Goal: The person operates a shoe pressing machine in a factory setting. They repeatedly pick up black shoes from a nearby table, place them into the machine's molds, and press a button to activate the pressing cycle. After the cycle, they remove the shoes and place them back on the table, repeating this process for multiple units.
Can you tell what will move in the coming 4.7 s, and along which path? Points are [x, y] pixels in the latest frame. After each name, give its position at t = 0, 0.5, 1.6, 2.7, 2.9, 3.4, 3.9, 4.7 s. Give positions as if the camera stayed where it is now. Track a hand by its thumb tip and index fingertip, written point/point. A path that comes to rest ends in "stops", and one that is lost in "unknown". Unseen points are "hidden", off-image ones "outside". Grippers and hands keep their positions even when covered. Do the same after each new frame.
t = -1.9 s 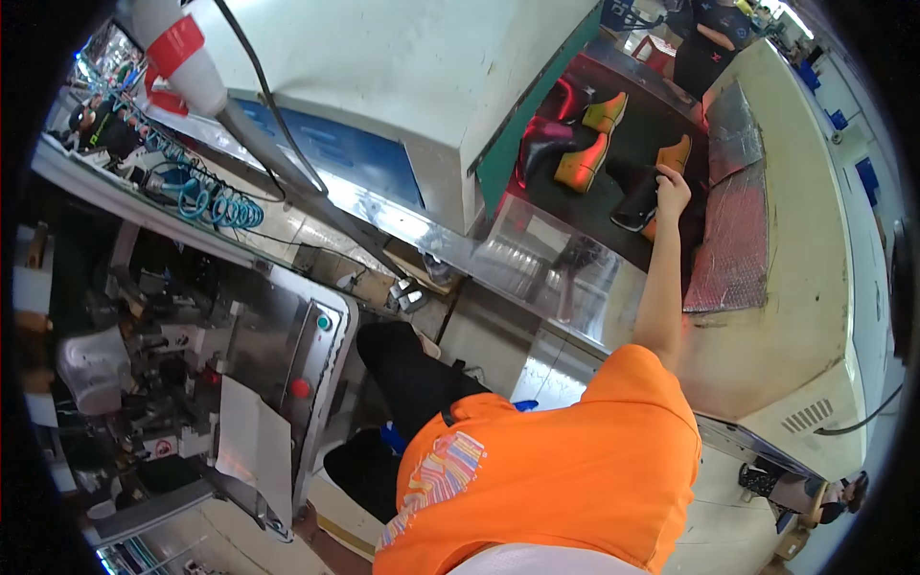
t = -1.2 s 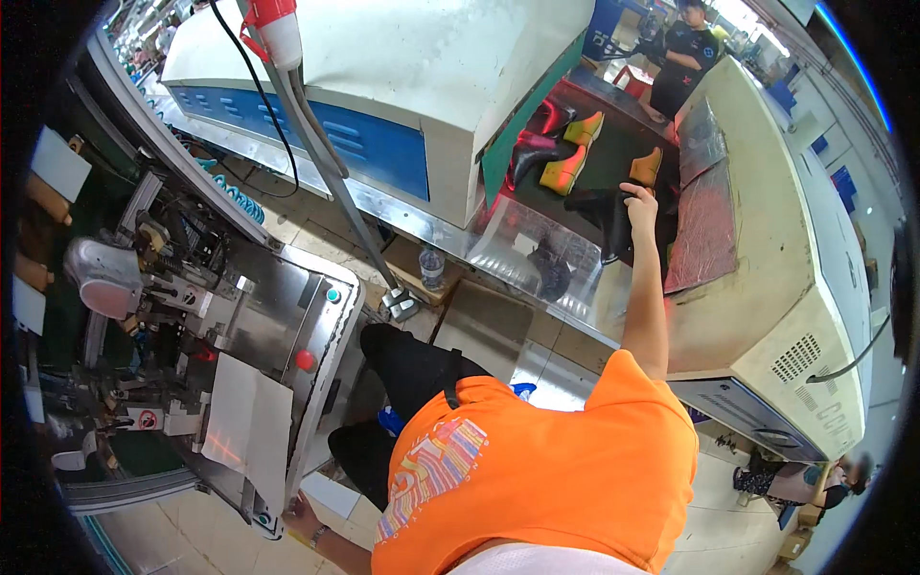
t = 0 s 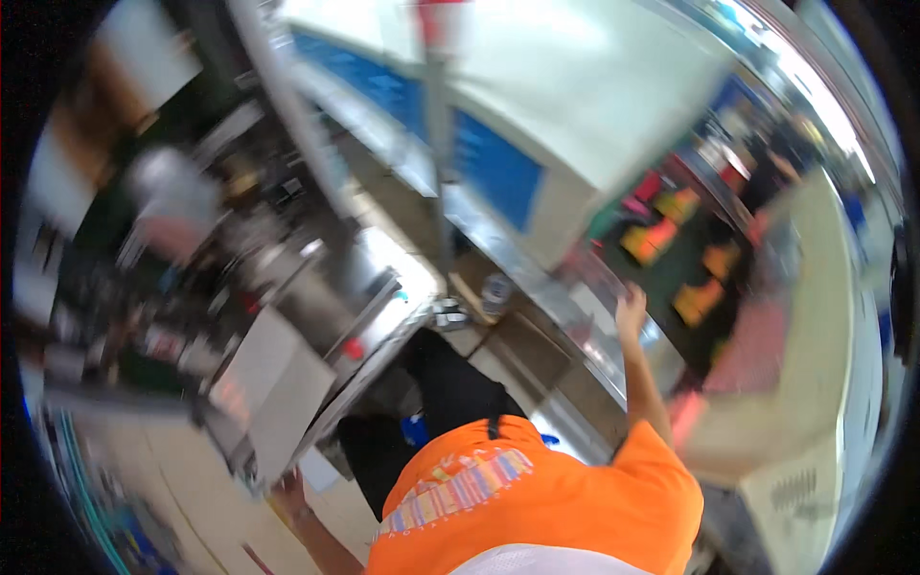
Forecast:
black leather boot upper: hidden hidden hidden hidden hidden [644, 295] [600, 253] [471, 318]
left hand: [269, 477]/[272, 467] [230, 482]/[223, 481] [242, 479]/[242, 487] [246, 461]/[244, 473] [246, 457]/[244, 469] [238, 465]/[237, 475] [231, 476]/[232, 483] [364, 310]/[397, 300]
right hand: [621, 295]/[628, 284] [434, 253]/[437, 253] [414, 263]/[416, 264] [414, 266]/[420, 267] [418, 265]/[423, 266] [623, 324]/[627, 338] [583, 263]/[605, 265] [456, 354]/[490, 316]

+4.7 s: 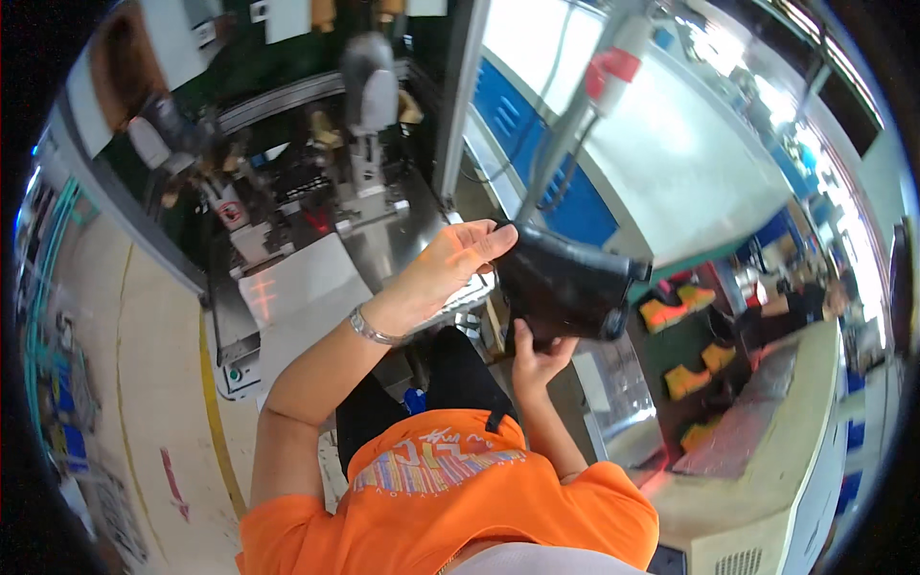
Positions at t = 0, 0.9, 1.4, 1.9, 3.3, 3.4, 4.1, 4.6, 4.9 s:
black leather boot upper: [565, 285] [357, 310] [362, 199] [365, 83] [350, 81] [353, 83] [352, 80] [355, 71] [346, 76]
left hand: [508, 239]/[520, 250] [333, 274]/[352, 257] [309, 165]/[340, 140] [311, 57]/[323, 49] [412, 192]/[402, 129] [412, 194]/[402, 133] [386, 201]/[396, 147] [388, 206]/[400, 154] [384, 224]/[389, 171]
right hand: [520, 325]/[557, 306] [442, 226]/[429, 225] [441, 149]/[405, 131] [413, 41]/[405, 39] [398, 164]/[375, 163] [398, 163]/[376, 163] [397, 162]/[372, 169] [373, 178]/[369, 185] [402, 175]/[397, 178]

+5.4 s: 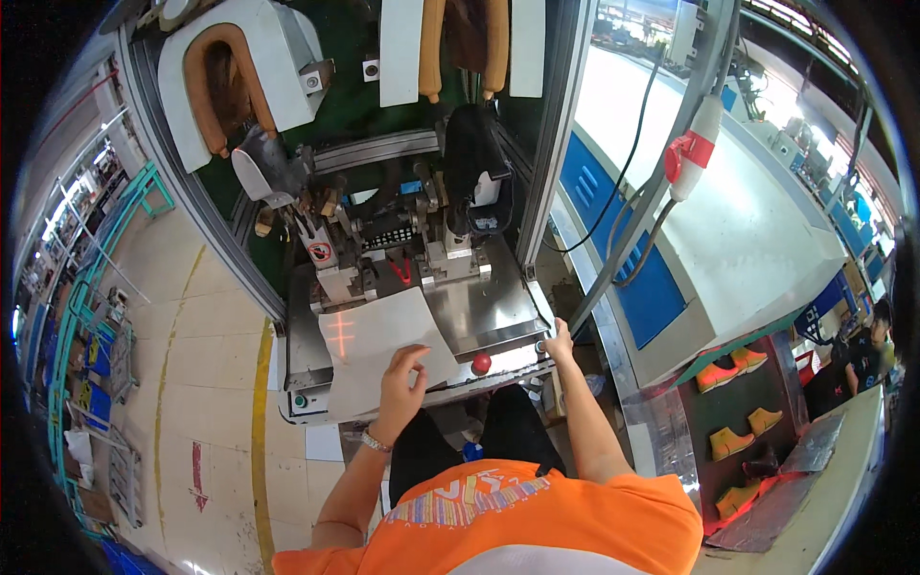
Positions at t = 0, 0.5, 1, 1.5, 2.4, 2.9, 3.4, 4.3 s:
black leather boot upper: [476, 165] [476, 165] [458, 131] [469, 151] stops
black leather boot upper: hidden hidden hidden hidden hidden hidden [740, 416] [739, 392]
left hand: [424, 370]/[429, 352] [439, 343]/[443, 333] [433, 359]/[440, 351] [432, 372]/[440, 366] [511, 442]/[501, 450] [407, 362]/[405, 370] [460, 382]/[457, 393] [453, 381]/[451, 392]
right hand: [543, 344]/[560, 319] [546, 275]/[558, 263] [475, 97]/[480, 96] [495, 104]/[503, 89] [542, 349]/[557, 340] [548, 335]/[554, 332] [692, 453]/[677, 458] [755, 408]/[747, 408]

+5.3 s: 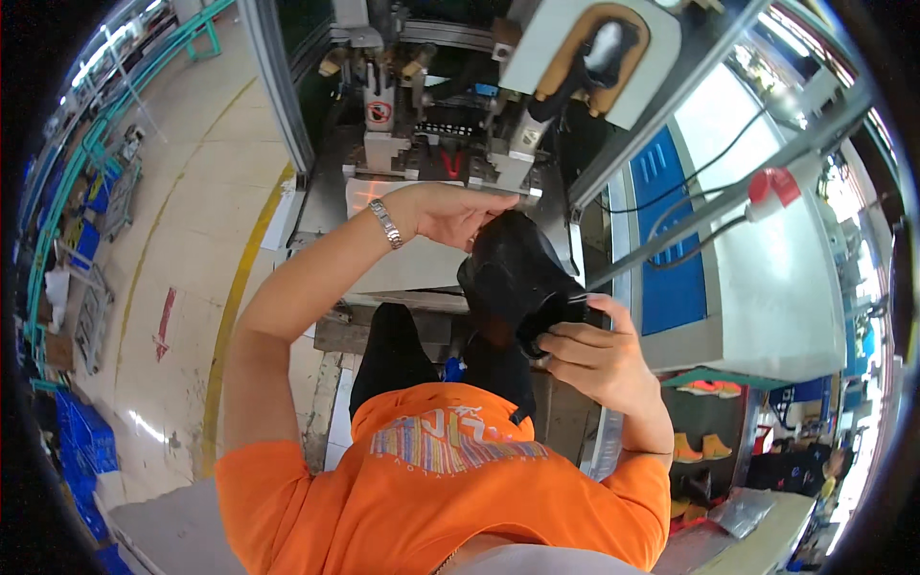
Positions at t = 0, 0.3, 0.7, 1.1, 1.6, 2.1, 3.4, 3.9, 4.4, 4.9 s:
black leather boot upper: [520, 280] [438, 253] [378, 253] [312, 209] [332, 83] [358, 31] [365, 13] [362, 11] [369, 12] [354, 10]
left hand: [514, 199]/[521, 225] [457, 207]/[460, 217] [374, 221]/[377, 212] [309, 167]/[320, 169] [296, 46]/[306, 17] outside [345, 64]/[359, 36] [342, 81]/[357, 46] [354, 83]/[366, 47] [319, 102]/[318, 67]
right hand: [563, 369]/[568, 369] [543, 274]/[537, 239] [421, 213]/[410, 206] [371, 159]/[359, 161] [406, 40]/[401, 37] [415, 7]/[417, 1] [403, 92]/[389, 94] [405, 85]/[392, 89] [410, 90]/[398, 93] [409, 119]/[403, 122]

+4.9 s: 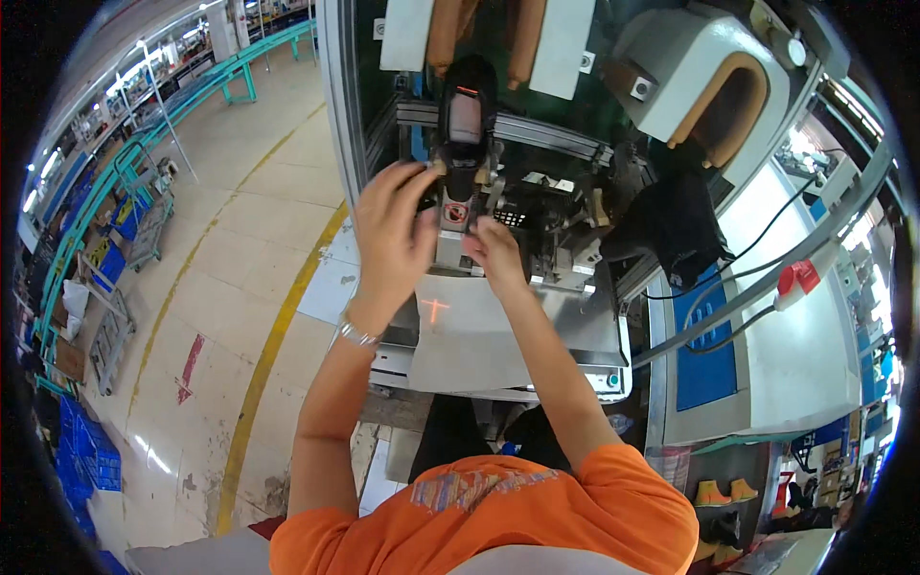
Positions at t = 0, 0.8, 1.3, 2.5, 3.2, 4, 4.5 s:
black leather boot upper: [670, 227] [698, 239] [712, 363] [764, 462] [769, 451] [769, 451] hidden
left hand: [422, 216]/[425, 180] [463, 326]/[454, 294] [664, 384]/[647, 333] [585, 400]/[591, 405] [534, 379]/[540, 373] [327, 333]/[315, 326] [423, 321]/[393, 301]
right hand: [485, 223]/[478, 225] [722, 250]/[723, 233] [707, 391]/[720, 369] [767, 465]/[753, 473] [642, 376]/[644, 377] [622, 362]/[615, 369] [631, 365]/[623, 375]

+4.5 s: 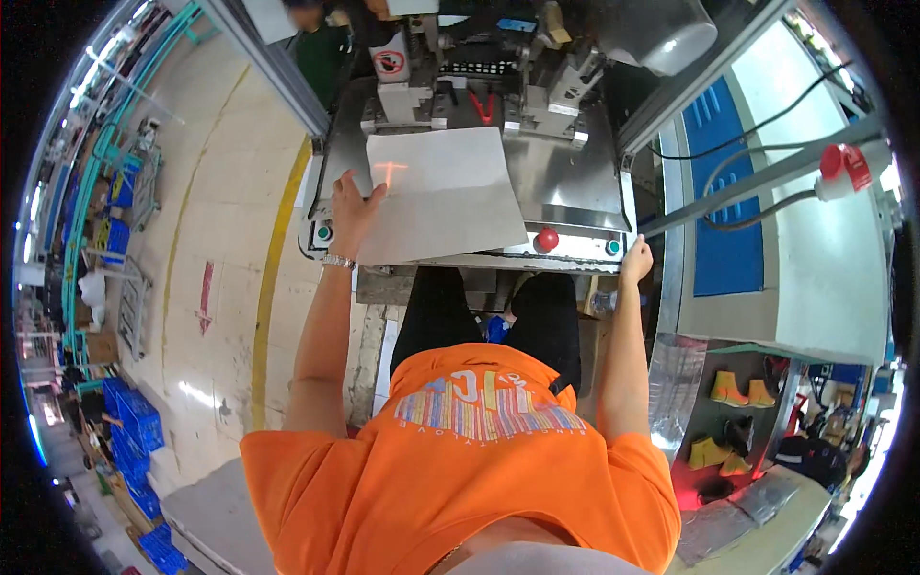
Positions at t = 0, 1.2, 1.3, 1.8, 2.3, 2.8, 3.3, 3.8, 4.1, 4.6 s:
white card sheet with holographic back: [437, 194] [222, 226] [346, 261] [263, 337] [247, 396] [285, 427] [278, 380] [173, 383] [228, 369] [170, 354]
left hand: [380, 186]/[348, 171] [320, 192]/[312, 173] [299, 212]/[287, 192] [229, 295]/[224, 279] [255, 374]/[253, 372] [268, 395]/[257, 384] [263, 375]/[257, 366] [255, 365]/[245, 360] [233, 342]/[233, 336] [264, 336]/[260, 332]

